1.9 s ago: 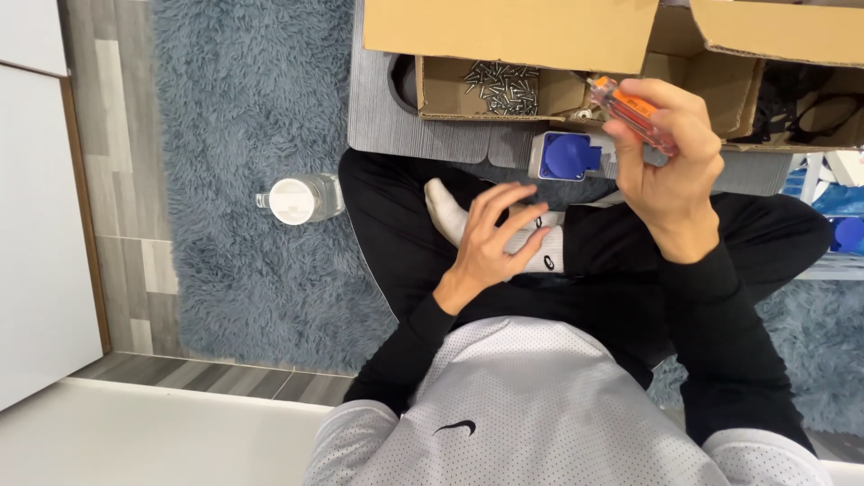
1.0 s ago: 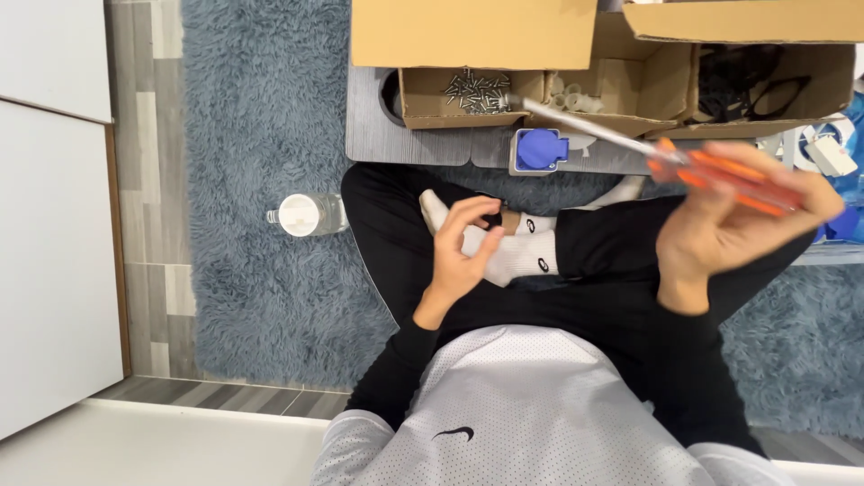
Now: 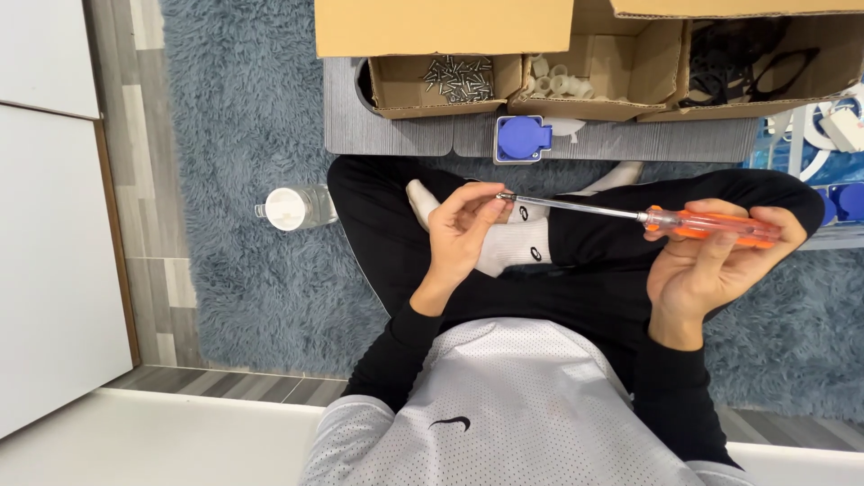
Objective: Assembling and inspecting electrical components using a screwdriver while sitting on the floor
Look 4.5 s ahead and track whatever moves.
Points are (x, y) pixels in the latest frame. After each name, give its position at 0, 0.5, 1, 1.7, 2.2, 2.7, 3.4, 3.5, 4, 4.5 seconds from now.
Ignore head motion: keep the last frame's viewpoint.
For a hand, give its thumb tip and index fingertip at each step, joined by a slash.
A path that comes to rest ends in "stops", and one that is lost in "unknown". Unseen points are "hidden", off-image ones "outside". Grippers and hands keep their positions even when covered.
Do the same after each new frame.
orange-handled screwdriver: (648, 219) (654, 205) (664, 142) (630, 36) (595, 34) (589, 25) (587, 35) (589, 38) (591, 37) (598, 52)
small metal screw: (504, 196) (508, 206) (560, 204) (561, 110) (562, 112) (560, 113) (562, 113) stops
left hand: (500, 206)/(501, 190) (500, 212)/(504, 205) (529, 230)/(526, 203) (538, 172)/(507, 135) (552, 155)/(529, 124) stops
right hand: (732, 227)/(757, 216) (716, 200)/(782, 166) (674, 141)/(778, 57) (614, 36)/outside (586, 39)/outside (559, 48)/outside (553, 30)/outside (555, 31)/outside (566, 70)/outside (588, 75)/outside

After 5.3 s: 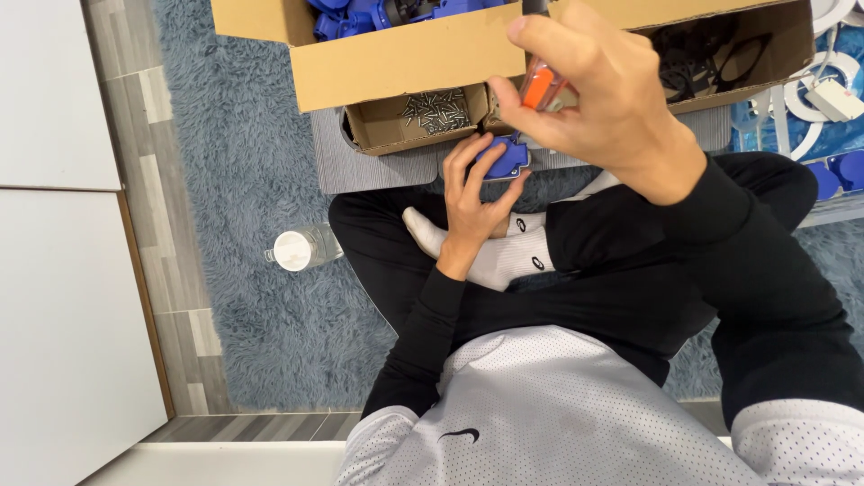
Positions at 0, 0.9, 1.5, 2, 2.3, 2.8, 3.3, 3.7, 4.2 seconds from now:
right hand: (499, 69)/(524, 32) (500, 84)/(521, 32) (539, 109)/(514, 34) (483, 100)/(523, 36) (542, 110)/(517, 25) (495, 92)/(516, 36) (546, 101)/(506, 57) (501, 113)/(519, 38) (531, 113)/(510, 60)

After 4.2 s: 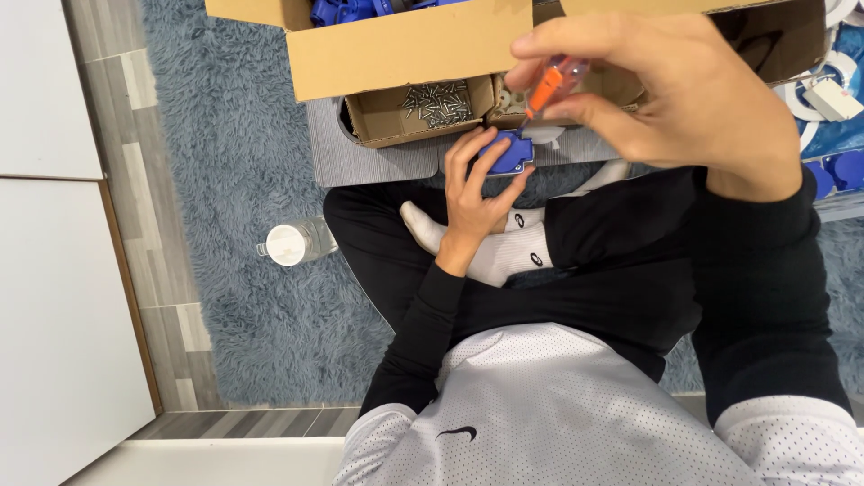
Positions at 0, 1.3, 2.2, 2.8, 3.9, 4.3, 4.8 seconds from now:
orange-handled screwdriver: (547, 89) (531, 84) (546, 83) (614, 179) (514, 248) (410, 227) (383, 129)
left hand: (528, 164)/(505, 141) (527, 165)/(505, 142) (526, 165)/(504, 142) (526, 176)/(503, 144) (519, 263)/(517, 219) (426, 237)/(337, 218) (400, 135)/(310, 148)
right hand: (541, 107)/(522, 49) (501, 98)/(505, 32) (498, 70)/(546, 16) (583, 184)/(688, 111) (530, 245)/(532, 198) (519, 237)/(524, 215) (517, 235)/(520, 220)

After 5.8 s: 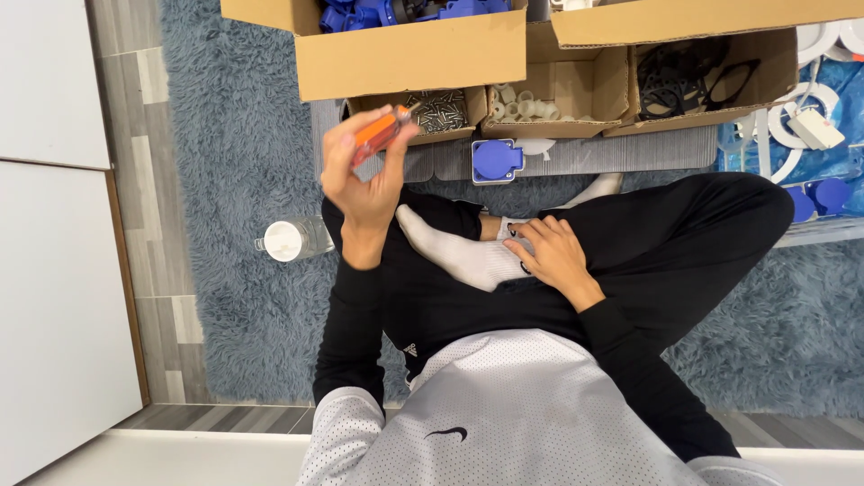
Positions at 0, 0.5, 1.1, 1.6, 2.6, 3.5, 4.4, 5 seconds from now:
orange-handled screwdriver: (387, 127) (381, 233) (460, 246) (450, 245) (450, 245) (439, 242) (419, 198) (441, 171)
small metal screw: hidden (510, 166) (569, 246) (556, 238) (553, 233) (539, 238) (475, 182) (479, 182)
left hand: (412, 129)/(346, 134) (399, 251)/(275, 283) (468, 255)/(387, 229) (453, 254)/(373, 230) (457, 254)/(378, 236) (442, 244)/(368, 223) (446, 206)/(371, 179) (451, 186)/(424, 139)
right hand: (507, 242)/(512, 230) (514, 238)/(514, 220) (590, 221)/(551, 223) (561, 240)/(558, 231) (566, 226)/(562, 226) (541, 240)/(547, 234) (495, 259)/(497, 235) (492, 259)/(497, 236)

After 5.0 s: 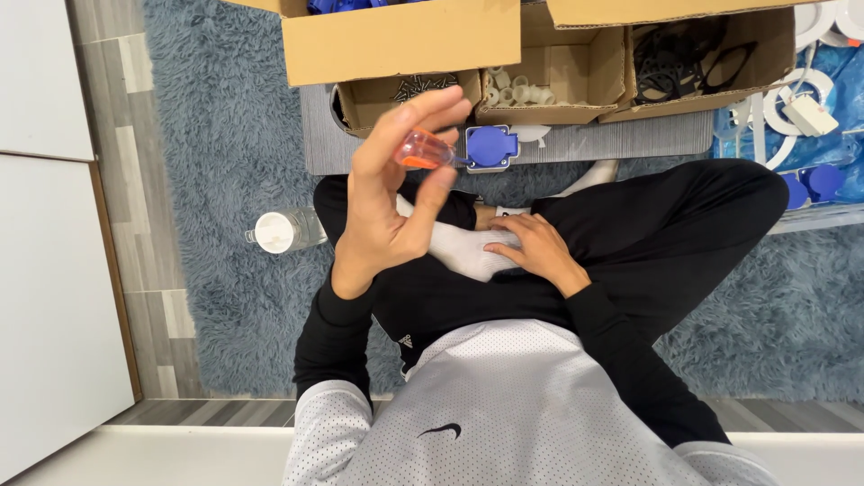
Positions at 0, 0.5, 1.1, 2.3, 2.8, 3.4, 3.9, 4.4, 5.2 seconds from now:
orange-handled screwdriver: (432, 153) (448, 151) (448, 152) (453, 164) (452, 157) (456, 158) (460, 164) stops
left hand: (443, 169)/(414, 117) (443, 157)/(442, 117) (445, 153)/(441, 123) (453, 164)/(455, 133) (467, 171)/(450, 126) (470, 168)/(459, 125) (465, 168)/(470, 136) (486, 173)/(481, 134) (470, 168)/(484, 136)
right hand: (487, 249)/(491, 225) (487, 249)/(491, 226) (486, 248)/(491, 228) (494, 236)/(498, 216) (491, 173)/(503, 140) stops

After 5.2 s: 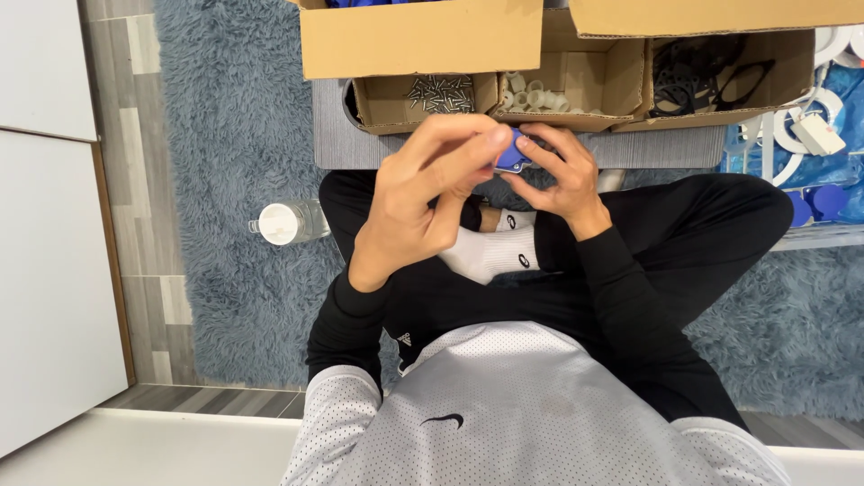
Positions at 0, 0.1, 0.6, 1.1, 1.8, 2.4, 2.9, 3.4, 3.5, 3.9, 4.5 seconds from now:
orange-handled screwdriver: (486, 165) (485, 165) (479, 166) (483, 165) (493, 174) (501, 181) (507, 176) (490, 168) (492, 170) hidden hidden
left hand: (490, 166)/(508, 135) (486, 169)/(511, 140) (484, 163)/(501, 130) (492, 165)/(499, 130) (499, 172)/(506, 140) (497, 173)/(514, 149) (516, 179)/(515, 143) (506, 174)/(502, 134) (516, 177)/(506, 137) (496, 170)/(507, 135) (508, 166)/(520, 132)

